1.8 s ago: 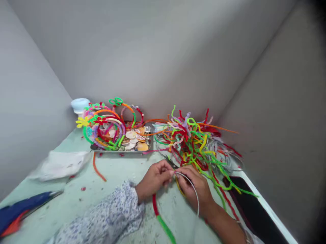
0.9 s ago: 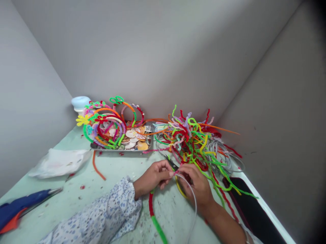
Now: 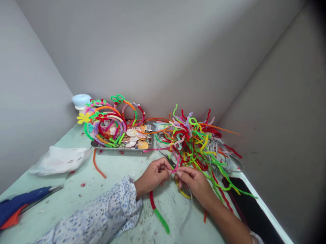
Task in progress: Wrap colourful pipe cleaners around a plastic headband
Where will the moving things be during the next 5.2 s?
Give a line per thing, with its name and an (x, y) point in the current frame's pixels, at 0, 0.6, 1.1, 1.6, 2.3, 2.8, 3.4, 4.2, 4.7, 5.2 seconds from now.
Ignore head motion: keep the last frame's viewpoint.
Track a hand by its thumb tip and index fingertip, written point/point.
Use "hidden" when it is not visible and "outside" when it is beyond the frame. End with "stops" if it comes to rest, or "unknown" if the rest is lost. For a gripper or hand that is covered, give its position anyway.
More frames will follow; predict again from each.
pink pipe cleaner: (175, 171) (176, 169) (177, 171) (176, 177) (177, 179) (176, 182) (175, 184) (174, 175) (175, 175) (175, 171)
right hand: (178, 172)/(174, 175) (178, 172)/(175, 173) (178, 176)/(176, 175) (180, 177)/(174, 176) (178, 173)/(178, 178) (176, 176)/(178, 179) (178, 178)/(177, 179) (178, 178)/(176, 178) (182, 167)/(178, 168) (176, 174)/(173, 171)

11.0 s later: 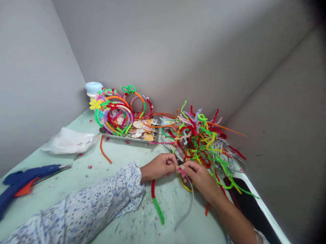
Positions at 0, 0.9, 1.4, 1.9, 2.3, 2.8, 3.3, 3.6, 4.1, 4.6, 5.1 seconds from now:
plastic headband partly wrapped in green and red: (177, 167) (177, 169) (176, 168) (176, 169) (177, 168) (177, 168) (176, 162) (176, 160) (177, 162) stops
pink pipe cleaner: (181, 171) (179, 175) (178, 176) (178, 175) (178, 172) (178, 170) (178, 164) stops
left hand: (179, 168)/(176, 168) (179, 167)/(177, 168) (178, 167)/(177, 167) (179, 167)/(176, 168) (179, 167)/(176, 168) (179, 168)/(176, 168) (178, 161)/(175, 162) (177, 159)/(174, 160) (178, 161)/(175, 162) stops
right hand: (181, 166)/(183, 174) (181, 168)/(182, 177) (181, 169)/(180, 173) (181, 170)/(183, 174) (181, 171)/(183, 175) (182, 172)/(183, 175) (186, 165)/(183, 164) (187, 162)/(184, 160) (183, 166)/(179, 163) (186, 171)/(180, 167) (186, 171)/(180, 166)

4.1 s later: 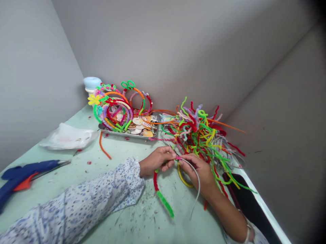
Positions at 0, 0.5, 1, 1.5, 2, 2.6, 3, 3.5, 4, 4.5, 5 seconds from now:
left hand: (177, 156)/(175, 158) (179, 158)/(176, 160) (178, 158)/(175, 159) (177, 153)/(173, 155) (178, 156)/(175, 158) (179, 157)/(174, 158) (179, 157)/(174, 158) (180, 160)/(177, 160) (179, 161)/(178, 163) stops
right hand: (182, 162)/(179, 159) (185, 166)/(180, 162) (186, 166)/(180, 161) (188, 155)/(183, 163) (185, 158)/(181, 166) (183, 160)/(180, 164) (183, 163)/(180, 162) (181, 163)/(180, 161) (182, 163)/(180, 162) (182, 164)/(180, 162) (183, 165)/(179, 164)

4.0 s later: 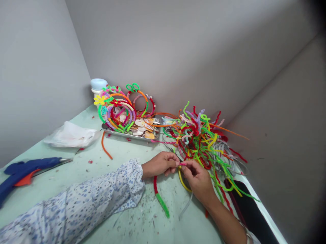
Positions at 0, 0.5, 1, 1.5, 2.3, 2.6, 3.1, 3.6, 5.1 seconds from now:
left hand: (180, 164)/(180, 166) (179, 164)/(180, 166) (180, 164)/(180, 167) (175, 150)/(178, 158) (180, 156)/(176, 163) (179, 155)/(177, 161) stops
right hand: (183, 167)/(181, 166) (183, 167)/(181, 165) (184, 168)/(181, 168) (188, 162)/(188, 161) (189, 160)/(188, 170) (188, 162)/(188, 173) (186, 163)/(188, 175) (187, 164)/(187, 173) (187, 166)/(188, 169)

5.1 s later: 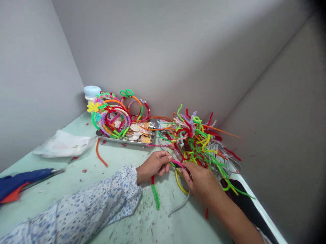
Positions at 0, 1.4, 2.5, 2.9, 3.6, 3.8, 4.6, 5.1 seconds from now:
right hand: (183, 169)/(184, 171) (184, 163)/(180, 167) (183, 162)/(180, 162) (184, 168)/(180, 166) (184, 166)/(181, 163) (184, 167)/(180, 164) (185, 161)/(182, 169) (183, 164)/(184, 177)

